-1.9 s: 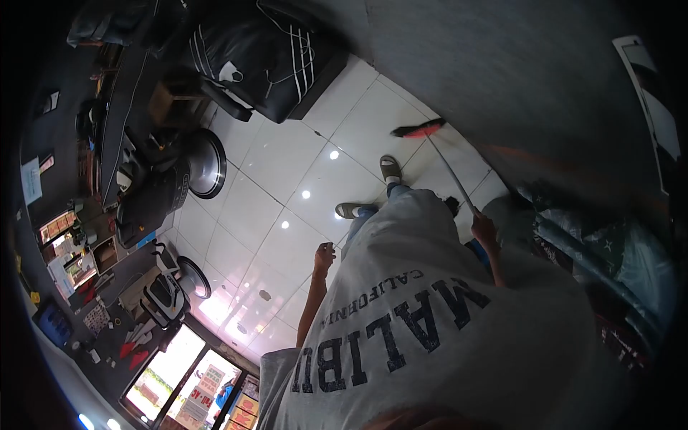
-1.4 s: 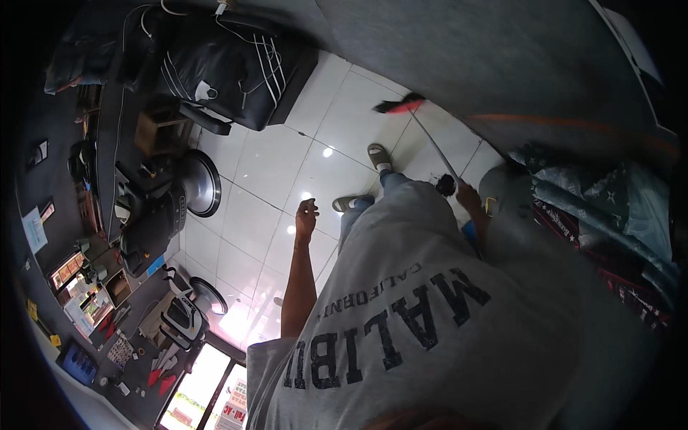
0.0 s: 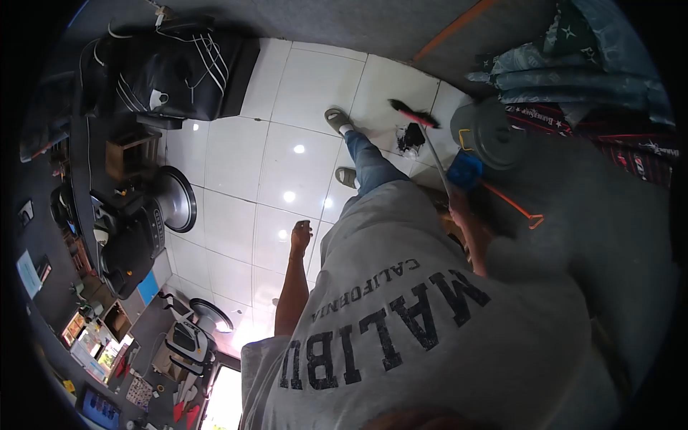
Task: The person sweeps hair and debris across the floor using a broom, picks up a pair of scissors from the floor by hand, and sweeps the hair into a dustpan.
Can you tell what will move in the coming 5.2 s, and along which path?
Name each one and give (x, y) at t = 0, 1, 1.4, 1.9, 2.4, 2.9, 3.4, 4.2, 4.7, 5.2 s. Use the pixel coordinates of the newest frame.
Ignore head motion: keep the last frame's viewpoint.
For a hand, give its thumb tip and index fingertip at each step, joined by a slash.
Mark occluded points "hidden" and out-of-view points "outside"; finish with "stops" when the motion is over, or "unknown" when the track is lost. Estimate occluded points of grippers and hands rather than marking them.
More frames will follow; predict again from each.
red broom with gray handle: (434, 154) (378, 99) (409, 158) (320, 108) (407, 159) (441, 139) (436, 191) (436, 183) (442, 202) (448, 173)
left hand: (307, 221)/(309, 222) (319, 249)/(321, 249) (318, 250)/(321, 249) (321, 265)/(324, 264) (345, 260)/(347, 260) (357, 261)/(357, 259) (338, 261)/(338, 256) (325, 282)/(326, 280) (338, 270)/(338, 268) (339, 270)/(339, 267)
right hand: (452, 194)/(448, 199) (401, 125)/(401, 125) (446, 187)/(444, 182) (343, 130)/(343, 130) (458, 184)/(450, 172) (476, 178)/(472, 171) (456, 224)/(454, 214) (478, 197)/(470, 187) (483, 205)/(479, 200) (485, 174)/(485, 173)

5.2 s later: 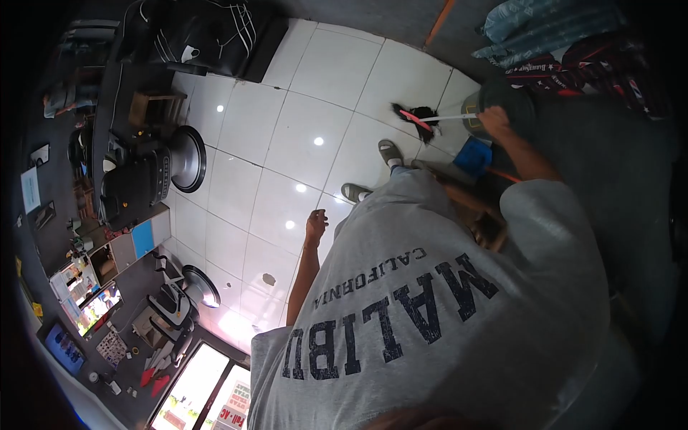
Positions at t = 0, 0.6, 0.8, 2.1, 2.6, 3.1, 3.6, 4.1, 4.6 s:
red broom with gray handle: (444, 117) (422, 107) (447, 123) (478, 168) (475, 149) (470, 168) (479, 154) (460, 131) (489, 171)
pile of dark hair clippings and debris: (424, 117) (424, 117) (432, 105) (480, 150) stops
left hand: (323, 210)/(325, 211) (316, 210)/(317, 211) (312, 194)/(315, 193) (322, 202)/(323, 204) (315, 190)/(317, 190) (321, 217)/(321, 218) (316, 196)/(318, 196) (319, 212)/(320, 214) (328, 183)/(330, 184)
right hand: (482, 120)/(483, 120) (460, 131)/(457, 125) (484, 150)/(482, 143) (527, 212)/(525, 203) (510, 174)/(507, 170) (526, 211)/(524, 204) (516, 180)/(517, 180) (491, 169)/(487, 158) (527, 208)/(525, 202)

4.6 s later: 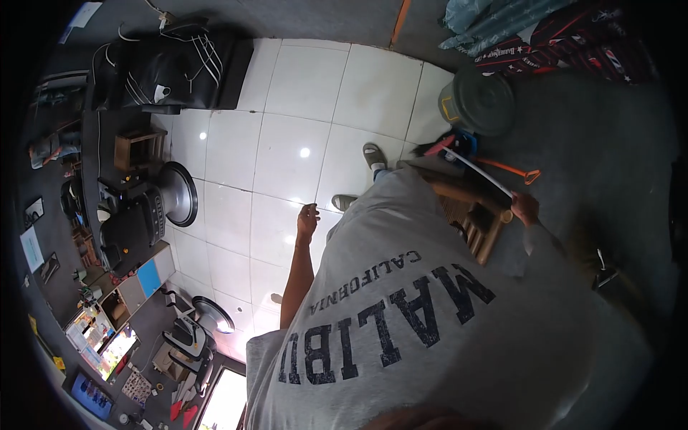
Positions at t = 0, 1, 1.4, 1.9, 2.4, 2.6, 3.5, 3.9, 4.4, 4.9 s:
red broom with gray handle: (472, 166) (462, 163) (472, 168) (426, 145) (472, 142) (456, 156) (448, 146) (463, 142) (402, 122) (441, 148)
left hand: (313, 205)/(316, 206) (320, 216)/(322, 217) (304, 213)/(307, 215) (312, 212)/(314, 213) (313, 215)/(315, 216) (318, 221)/(319, 222) (318, 223)/(320, 224) (310, 210)/(311, 210) (320, 218)/(322, 219) (318, 206)/(319, 207)
right hand: (515, 197)/(513, 191) (492, 195)/(490, 190) (518, 204)/(520, 204) (472, 172)/(466, 161) (522, 181)/(518, 173) (517, 182)/(510, 173) (497, 173)/(491, 167) (496, 166)/(495, 161) (438, 152)/(435, 147) (467, 188)/(464, 184)

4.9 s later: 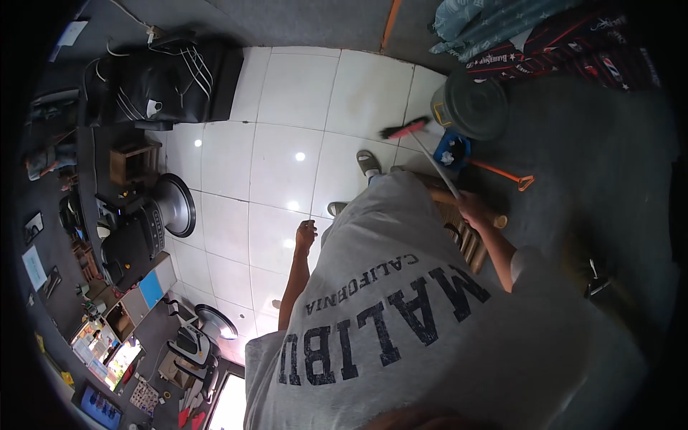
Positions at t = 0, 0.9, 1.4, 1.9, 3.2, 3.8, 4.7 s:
red broom with gray handle: (432, 160) (432, 86) (430, 106) (438, 120) (453, 152) (457, 161) (486, 170)
left hand: (312, 221)/(314, 222) (282, 169)/(285, 168) (298, 139)/(299, 143) (311, 141)/(311, 144) (336, 151)/(333, 153) (338, 146)/(337, 150) (340, 131)/(339, 134)
right hand: (459, 200)/(456, 195) (437, 124)/(437, 119) (436, 141)/(436, 141) (446, 158)/(447, 158) (481, 191)/(475, 188) (483, 197)/(479, 195) (502, 203)/(497, 197)

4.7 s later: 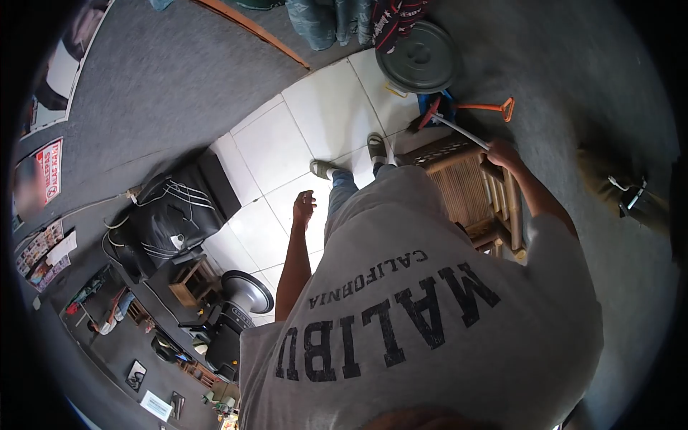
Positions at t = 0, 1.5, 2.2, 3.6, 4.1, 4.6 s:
red broom with gray handle: (459, 129) (430, 116) (440, 112) (451, 117) (442, 130) (399, 126)
left hand: (310, 192)/(313, 193) (305, 192)/(308, 192) (315, 208)/(319, 208) (318, 198)/(321, 198) (317, 204)/(320, 205) (313, 191)/(317, 192)
right hand: (492, 151)/(487, 147) (480, 126)/(470, 120) (502, 135)/(493, 127) (501, 124)/(494, 117) (486, 153)/(486, 151) (451, 163)/(450, 154)

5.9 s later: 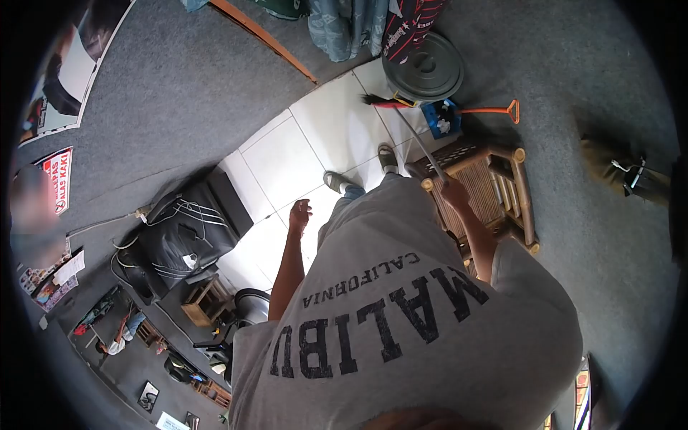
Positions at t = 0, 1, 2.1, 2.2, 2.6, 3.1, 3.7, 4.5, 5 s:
red broom with gray handle: (418, 140) (468, 110) (477, 129) (476, 144) (483, 139) (476, 131) (451, 150) (476, 131) (470, 132)
left hand: (306, 202)/(309, 203) (327, 171)/(328, 172) (355, 168)/(355, 171) (361, 170)/(360, 170) (378, 153)/(378, 153) (427, 126)/(423, 128) (455, 139)/(445, 140) (477, 129)/(469, 133) (474, 134)/(463, 136)
right hand: (444, 183)/(444, 176) (505, 218)/(506, 217) (519, 221)/(512, 224) (524, 234)/(518, 235) (507, 235)/(501, 245) (479, 240)/(476, 237) (478, 262)/(469, 258) (492, 203)/(495, 186) (496, 200)/(491, 184)

